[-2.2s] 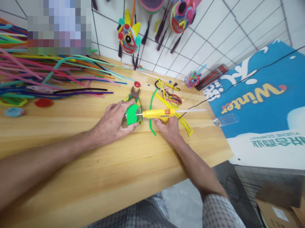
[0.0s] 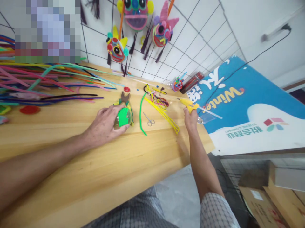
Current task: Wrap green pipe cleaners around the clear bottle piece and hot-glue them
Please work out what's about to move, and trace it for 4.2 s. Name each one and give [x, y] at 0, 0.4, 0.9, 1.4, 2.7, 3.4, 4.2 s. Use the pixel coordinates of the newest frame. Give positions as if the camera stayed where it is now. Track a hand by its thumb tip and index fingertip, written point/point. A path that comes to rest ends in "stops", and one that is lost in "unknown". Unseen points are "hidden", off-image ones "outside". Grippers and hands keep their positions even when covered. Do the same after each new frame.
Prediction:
yellow hot glue gun: [189, 105] [183, 112] [181, 112] stops
green pipe cleaner: [141, 114] [141, 114] [139, 113] [127, 109] [124, 104] [126, 106] [126, 107]
left hand: [127, 123]/[126, 106] [127, 123]/[126, 106] [127, 124]/[127, 106] [127, 125]/[128, 108] [127, 126]/[128, 108] [126, 122]/[128, 112] [125, 121]/[127, 115]
right hand: [186, 108]/[188, 108] [182, 116]/[185, 116] [140, 128]/[143, 129] [136, 119]/[140, 116] [126, 112]/[132, 115] [125, 115]/[130, 117] [123, 115]/[129, 116]

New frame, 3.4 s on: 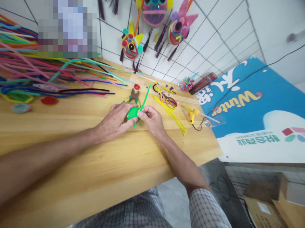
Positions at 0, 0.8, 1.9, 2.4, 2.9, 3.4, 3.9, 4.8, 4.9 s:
green pipe cleaner: [144, 103] [145, 103] [143, 102] [145, 102] [153, 105] [152, 105] [145, 103] [148, 105] [148, 105]
right hand: [136, 112]/[140, 114] [134, 112]/[139, 114] [141, 116]/[138, 108] [140, 111]/[138, 110] [140, 111]/[140, 113] [139, 112]/[140, 110] [138, 118]/[136, 112] stops

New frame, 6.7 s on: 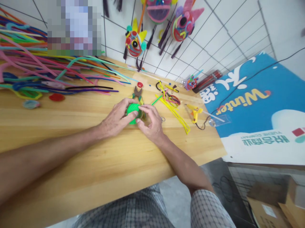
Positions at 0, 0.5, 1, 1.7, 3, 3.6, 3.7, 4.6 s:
left hand: [136, 112]/[136, 105] [137, 114]/[136, 105] [137, 113]/[137, 105] [137, 112]/[137, 105] [134, 101]/[132, 106] [120, 94]/[119, 98] [121, 92]/[116, 90] [136, 112]/[139, 104]
right hand: [138, 119]/[138, 108] [137, 118]/[138, 108] [137, 118]/[138, 108] [137, 119]/[137, 107] [130, 123]/[141, 104] [135, 123]/[142, 104] stops

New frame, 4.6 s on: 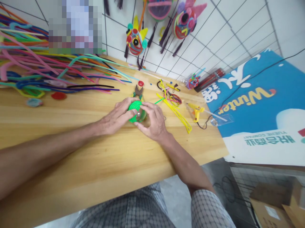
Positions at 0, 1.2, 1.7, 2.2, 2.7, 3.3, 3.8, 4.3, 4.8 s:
left hand: [137, 111]/[140, 103] [124, 96]/[127, 102] [129, 97]/[127, 100] [125, 94]/[123, 102] [122, 93]/[121, 96] [118, 88]/[120, 89] [135, 110]/[140, 103] stops

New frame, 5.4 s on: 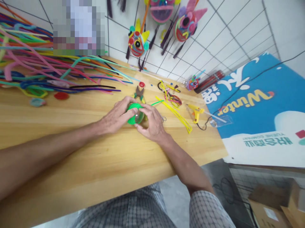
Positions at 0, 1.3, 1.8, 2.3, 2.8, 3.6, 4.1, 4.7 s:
left hand: [137, 109]/[136, 105] [137, 119]/[140, 107] [137, 119]/[141, 107] [138, 117]/[140, 106] [137, 119]/[141, 104] [140, 114]/[141, 111] [139, 113]/[140, 111] [138, 113]/[140, 110]
right hand: [136, 123]/[138, 109] [139, 123]/[139, 109] [140, 122]/[139, 108] [140, 122]/[138, 107] [141, 121]/[139, 107] [139, 119]/[140, 104] stops

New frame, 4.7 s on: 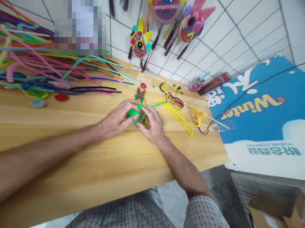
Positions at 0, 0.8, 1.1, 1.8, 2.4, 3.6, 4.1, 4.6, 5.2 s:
green pipe cleaner: [154, 106] [154, 106] [154, 106] [154, 106] [158, 109] [158, 109] [158, 110] [147, 105] [146, 105]
left hand: [137, 117]/[139, 114] [136, 115]/[138, 115] [136, 115]/[138, 116] [136, 115]/[137, 115] [137, 117]/[141, 112] [135, 112]/[136, 105] [135, 111]/[138, 106] [133, 114]/[140, 110] [133, 114]/[139, 109]

